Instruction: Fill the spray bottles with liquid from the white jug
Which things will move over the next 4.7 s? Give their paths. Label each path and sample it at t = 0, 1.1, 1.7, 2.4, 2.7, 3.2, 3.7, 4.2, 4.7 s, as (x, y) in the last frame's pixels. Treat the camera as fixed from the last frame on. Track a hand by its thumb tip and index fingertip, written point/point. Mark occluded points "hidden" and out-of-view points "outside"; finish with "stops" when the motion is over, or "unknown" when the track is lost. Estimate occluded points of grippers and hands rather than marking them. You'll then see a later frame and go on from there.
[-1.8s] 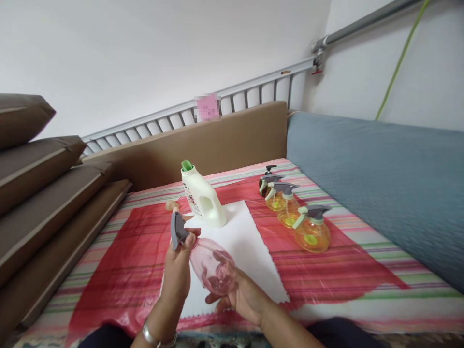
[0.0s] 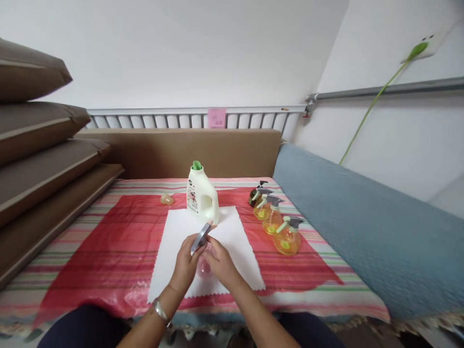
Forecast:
gray and pink spray head with tube: (201, 238) (209, 227) (207, 228) (207, 228) (208, 227) (208, 228) (207, 228) (207, 228) (208, 233)
left hand: (204, 244)/(205, 237) (210, 231)/(204, 239) (209, 232)/(204, 239) (210, 232)/(205, 239) (210, 233)/(205, 240) (210, 233)/(206, 240) (209, 233)/(204, 239) (208, 233)/(204, 241) (188, 246)/(186, 233)
right hand: (206, 252)/(201, 234) (201, 244)/(202, 235) (199, 242)/(203, 236) (199, 244)/(205, 237) (199, 244)/(204, 237) (199, 243)/(203, 238) (200, 244)/(202, 238) (199, 243)/(201, 244) (203, 243)/(205, 239)

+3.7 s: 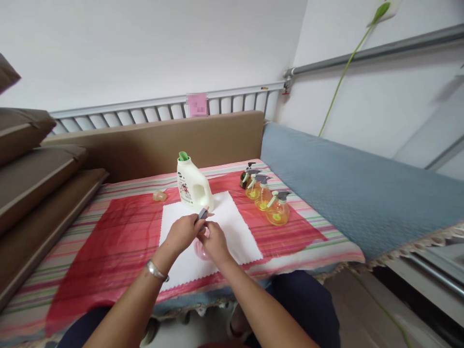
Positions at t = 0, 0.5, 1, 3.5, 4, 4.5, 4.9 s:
pink translucent spray bottle: (201, 247) (201, 248) (203, 244) (295, 232) stops
gray and pink spray head with tube: (202, 216) (202, 216) (203, 220) (299, 207) (300, 210) (300, 213) (301, 215)
left hand: (204, 219)/(201, 227) (204, 220)/(201, 228) (186, 235)/(183, 225) unknown
right hand: (198, 231)/(199, 226) (197, 231)/(199, 231) (201, 230)/(202, 226) (302, 212)/(293, 209) (304, 215)/(290, 206) (259, 221)/(252, 206) (196, 243)/(200, 215)

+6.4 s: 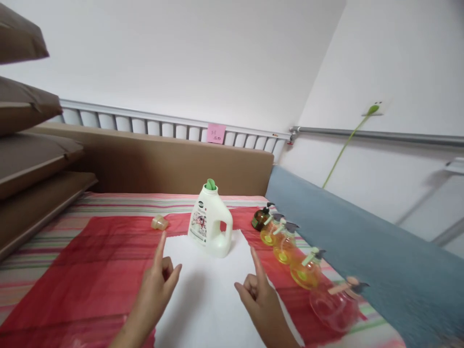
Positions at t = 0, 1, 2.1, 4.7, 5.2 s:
white jug with green spout: (210, 221) (210, 221) (210, 221) (200, 290) (204, 284)
left hand: (177, 264)/(160, 235) (155, 256)/(145, 228) (152, 255)/(143, 231) (173, 288)/(161, 265) (169, 279)/(158, 259)
right hand: (240, 281)/(251, 250) (227, 257)/(237, 228) (227, 237)/(237, 216) (340, 310)/(361, 301) (325, 299)/(348, 286)

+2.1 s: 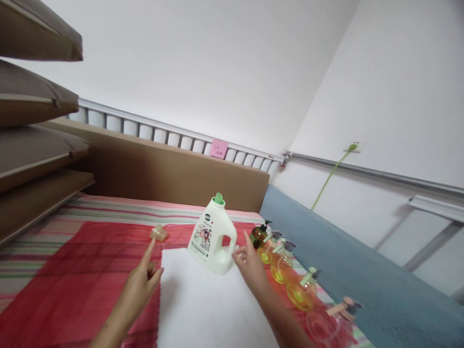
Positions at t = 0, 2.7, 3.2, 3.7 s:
pink translucent spray bottle: (328, 328) (335, 331) (331, 323) (341, 333)
gray and pink spray head with tube: (348, 306) (347, 304) (348, 305) (367, 316)
white jug with green spout: (212, 236) (221, 306) (227, 300) (242, 308)
left hand: (161, 267)/(151, 240) (186, 303)/(172, 278) (181, 294)/(169, 272) (180, 305)/(151, 276)
right hand: (235, 253)/(243, 231) (338, 332)/(355, 323) (324, 320)/(343, 308) (333, 323)/(346, 316)

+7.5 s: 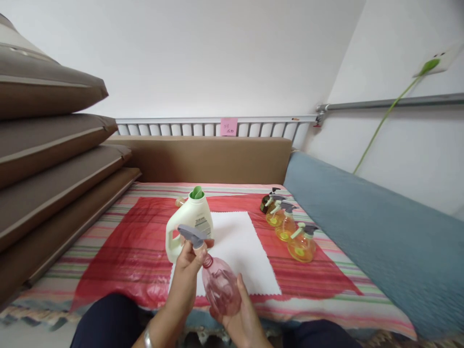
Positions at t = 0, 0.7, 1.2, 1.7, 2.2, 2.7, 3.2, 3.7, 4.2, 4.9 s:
pink translucent spray bottle: (220, 286) (232, 288) (260, 272) (284, 257) (296, 233) (288, 223) (285, 218) (286, 216) (282, 211) (256, 202)
gray and pink spray head with tube: (192, 236) (134, 226) (160, 219) (186, 197) (213, 198) (210, 196) stops
white jug with green spout: (191, 224) (191, 224) (193, 224) (209, 219) (222, 226) (217, 225) stops
left hand: (207, 247)/(207, 238) (149, 220)/(152, 223) (173, 218)/(177, 216) (197, 203)/(196, 206) (221, 205)/(213, 210) stops
right hand: (235, 273)/(221, 272) (242, 277)/(228, 283) unknown

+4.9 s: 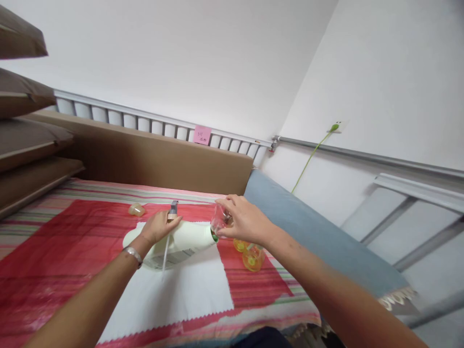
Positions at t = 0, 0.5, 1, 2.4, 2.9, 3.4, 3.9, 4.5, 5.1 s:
pink translucent spray bottle: (222, 217) (218, 213) (225, 246) (187, 297) (189, 294) (187, 298) (191, 308) (185, 317) (174, 330)
gray and pink spray head with tube: (173, 209) (167, 209) (109, 220) (50, 241) (73, 255) (95, 267) (116, 279) (123, 269) (135, 265)
white jug with green spout: (175, 244) (171, 244) (147, 243) (143, 239) stops
left hand: (181, 216)/(172, 224) (175, 217)/(168, 223) (121, 220)/(124, 229) (92, 240)/(101, 226) unknown
right hand: (220, 232)/(215, 203) (214, 224)/(213, 196) (238, 238)/(236, 229) (209, 281)/(198, 278) (213, 280)/(201, 271) (207, 310)/(209, 268) (207, 346)/(217, 274) outside/(205, 286) (205, 300)/(172, 312)

